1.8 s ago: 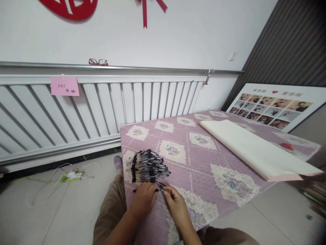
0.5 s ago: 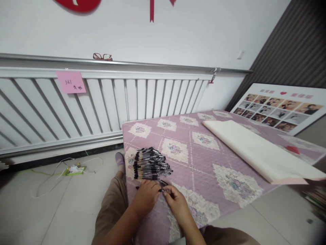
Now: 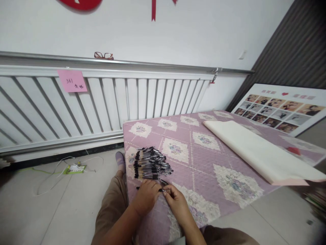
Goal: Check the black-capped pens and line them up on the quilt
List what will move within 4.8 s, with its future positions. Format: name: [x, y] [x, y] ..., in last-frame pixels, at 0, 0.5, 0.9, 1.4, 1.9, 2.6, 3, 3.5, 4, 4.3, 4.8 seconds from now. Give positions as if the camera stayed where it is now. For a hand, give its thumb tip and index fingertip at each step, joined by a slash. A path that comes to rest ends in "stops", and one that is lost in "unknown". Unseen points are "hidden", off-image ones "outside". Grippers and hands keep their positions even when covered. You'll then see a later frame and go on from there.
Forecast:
left hand: [160, 191]/[161, 190] [159, 191]/[161, 187] [159, 191]/[161, 185] [158, 189]/[160, 187] [157, 189]/[158, 188] [158, 189]/[158, 189] [157, 189]/[158, 189] [157, 189]/[158, 189] [157, 189]/[158, 189] [157, 189]/[158, 189] [155, 186]/[158, 185]
right hand: [164, 192]/[163, 191] [163, 190]/[161, 191] [162, 191]/[160, 188] [166, 189]/[164, 188] [167, 188]/[165, 189] [166, 187]/[166, 193] [166, 187]/[166, 192] [165, 188]/[164, 186] [165, 187]/[166, 193] [165, 187]/[166, 192] [169, 183]/[168, 179]

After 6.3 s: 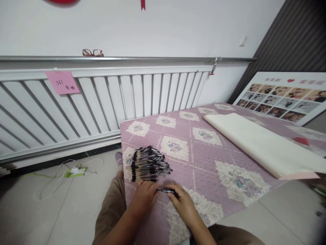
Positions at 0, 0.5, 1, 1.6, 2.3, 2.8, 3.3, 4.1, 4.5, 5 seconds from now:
black gel pen with clear barrel: [159, 190] [158, 190] [161, 193] [188, 173] [189, 168] stops
clear pen cap with black clip: [169, 191] [168, 191] [169, 194] hidden hidden [198, 165] stops
left hand: [157, 192]/[159, 187] [157, 190]/[158, 192] [159, 192]/[160, 192] [155, 191]/[159, 179] [151, 184]/[155, 175] [151, 183]/[154, 180] [152, 184]/[154, 183] stops
right hand: [169, 192]/[165, 187] [168, 192]/[165, 188] [167, 195]/[163, 192] [196, 175]/[192, 167] [191, 168]/[187, 163] [170, 179]/[168, 179] [164, 176]/[164, 173] [166, 178]/[164, 179] [168, 182]/[167, 181] [166, 182]/[164, 180]

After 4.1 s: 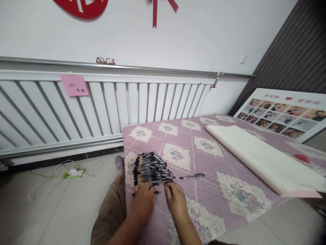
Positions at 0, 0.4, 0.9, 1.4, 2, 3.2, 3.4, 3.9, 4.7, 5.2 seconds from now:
left hand: [154, 193]/[157, 192] [153, 193]/[156, 191] [153, 192]/[156, 190] [149, 189]/[153, 185] [150, 190]/[155, 186] [153, 193]/[159, 192] [154, 194]/[160, 193] [154, 194]/[160, 193] [154, 195]/[160, 193] [153, 195]/[158, 190]
right hand: [167, 186]/[165, 187] [169, 190]/[169, 189] [168, 190]/[166, 188] [159, 188]/[155, 187] [161, 188]/[160, 189] [165, 193]/[162, 192] [163, 195]/[161, 193] [162, 196]/[161, 194] stops

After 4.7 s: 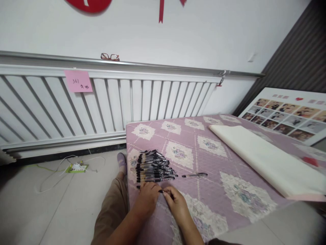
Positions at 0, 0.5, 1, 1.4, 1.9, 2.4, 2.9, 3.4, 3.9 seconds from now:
right hand: [164, 192]/[163, 193] [164, 192]/[162, 192] [165, 193]/[162, 189] [164, 193]/[162, 193] [167, 190]/[165, 190] [168, 189]/[167, 185] [168, 190]/[166, 188] [168, 189]/[167, 193] [167, 190]/[166, 188]

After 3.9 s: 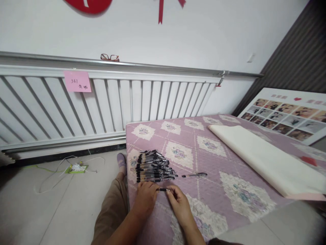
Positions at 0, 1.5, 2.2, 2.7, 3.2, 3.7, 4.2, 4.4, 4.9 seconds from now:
black gel pen with clear barrel: [155, 189] [154, 186] [155, 188] [159, 192] [161, 191] [167, 193] [196, 185] [200, 181] [200, 178]
clear pen cap with black clip: hidden [165, 184] [174, 189] [169, 194] [172, 191] [177, 193] [208, 183] [211, 180] [209, 178]
left hand: [156, 189]/[160, 189] [155, 188]/[159, 185] [155, 189]/[160, 187] [159, 192]/[163, 192] [158, 191]/[160, 192] [161, 197]/[165, 194] [162, 197]/[165, 195] stops
right hand: [167, 190]/[166, 188] [168, 187]/[167, 185] [178, 189]/[177, 187] [170, 194]/[167, 191] [173, 191]/[171, 188] [173, 193]/[172, 190] [206, 181]/[206, 180] [209, 177]/[208, 176] [209, 179]/[208, 171]

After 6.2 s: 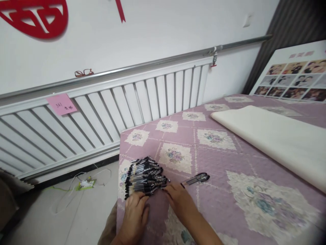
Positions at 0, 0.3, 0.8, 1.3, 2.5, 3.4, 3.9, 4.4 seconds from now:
black gel pen with clear barrel: [139, 195] [139, 197] [138, 201] [138, 205] [140, 205] stops
left hand: [145, 207]/[149, 198] [144, 206]/[148, 194] [145, 207]/[149, 200] [144, 207]/[149, 203] [145, 207]/[150, 205] [146, 209]/[150, 206] [147, 208]/[151, 207] [146, 210]/[152, 202]
right hand: [167, 192]/[163, 192] [158, 197]/[156, 198] [154, 196]/[151, 195] [155, 194]/[152, 196] [160, 205]/[155, 204] [157, 207]/[154, 207] stops

